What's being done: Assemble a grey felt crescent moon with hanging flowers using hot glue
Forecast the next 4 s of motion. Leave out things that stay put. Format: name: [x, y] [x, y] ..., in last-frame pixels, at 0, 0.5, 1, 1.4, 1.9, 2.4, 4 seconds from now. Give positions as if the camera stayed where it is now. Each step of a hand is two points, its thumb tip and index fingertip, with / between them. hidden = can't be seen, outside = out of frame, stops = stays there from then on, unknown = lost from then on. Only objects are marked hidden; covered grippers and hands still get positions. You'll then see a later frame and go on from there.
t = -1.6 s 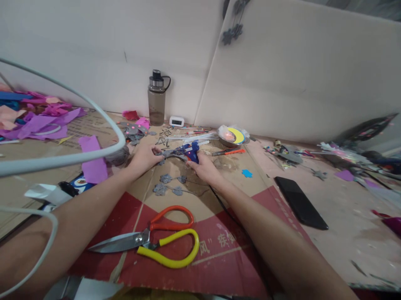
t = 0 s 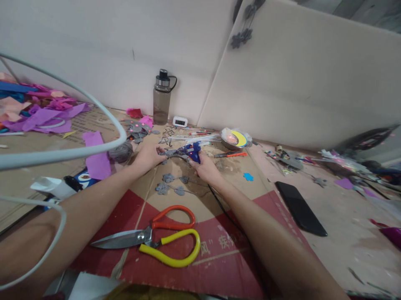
left hand: [167, 156]/[164, 155] [167, 157]/[164, 155] [166, 158]/[164, 156] [167, 157]/[165, 155] [166, 157]/[164, 154] [167, 157]/[164, 155] [171, 142]/[168, 140]

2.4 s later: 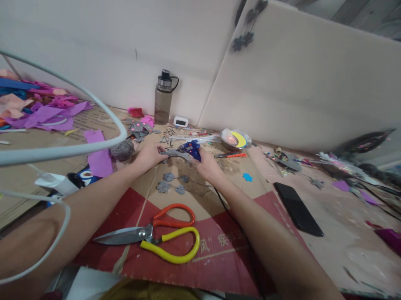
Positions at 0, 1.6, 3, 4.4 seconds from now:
blue hot glue gun: [192, 149] hidden [216, 156] [216, 156]
grey felt flower string: hidden [166, 156] [177, 163] [166, 162]
left hand: [168, 156]/[165, 154] [173, 142]/[169, 139] [184, 150]/[181, 158] [173, 159]/[167, 164]

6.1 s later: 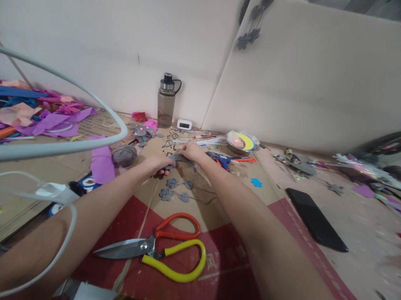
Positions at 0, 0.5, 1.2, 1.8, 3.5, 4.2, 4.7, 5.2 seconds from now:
left hand: [177, 164]/[170, 170] [174, 165]/[163, 167] [175, 166]/[174, 167] [174, 168]/[175, 169] [172, 168]/[178, 166] stops
right hand: [181, 153]/[181, 155] [180, 153]/[182, 155] [180, 153]/[182, 154] [179, 153]/[182, 154] [187, 142]/[186, 142] [187, 160]/[179, 159] [186, 158]/[180, 158] [191, 157]/[182, 149]

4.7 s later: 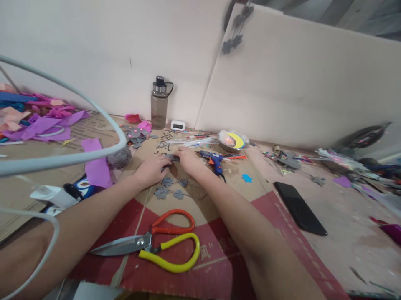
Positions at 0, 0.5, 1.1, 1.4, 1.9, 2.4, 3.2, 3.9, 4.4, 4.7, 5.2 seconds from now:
blue hot glue gun: [215, 160] [215, 160] [213, 158] [216, 153] [194, 156] [193, 157] [194, 156] [195, 153] [194, 154] [194, 153] [194, 157]
right hand: [180, 158]/[174, 158] [185, 157]/[176, 150] [212, 165]/[220, 163] [217, 163]/[219, 158] [198, 167]/[199, 158] [198, 167]/[197, 160] [199, 166]/[198, 159] [199, 163]/[198, 156] [199, 164]/[198, 158] [200, 164]/[198, 156] [200, 167]/[198, 160]

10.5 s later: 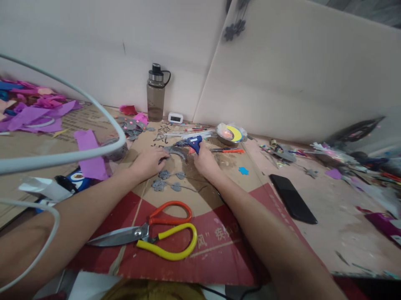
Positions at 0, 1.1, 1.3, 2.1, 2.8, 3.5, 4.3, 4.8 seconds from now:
blue hot glue gun: [194, 143] [192, 144] [194, 143] [212, 138] [211, 148] [211, 153] stops
grey felt flower string: hidden hidden hidden hidden [163, 154] [158, 160] [157, 160] [160, 167]
left hand: [164, 161]/[171, 159] [164, 160]/[168, 157] [163, 160]/[169, 157] [164, 159]/[168, 157] [167, 159]/[164, 148] [160, 150]/[159, 151] [157, 156]/[154, 157] [161, 163]/[154, 166]
right hand: [198, 155]/[196, 146] [198, 156]/[196, 148] [197, 154]/[196, 148] [209, 149]/[212, 144] [215, 156]/[214, 152] [184, 160]/[182, 153] [181, 162]/[179, 163] [183, 164]/[178, 164]

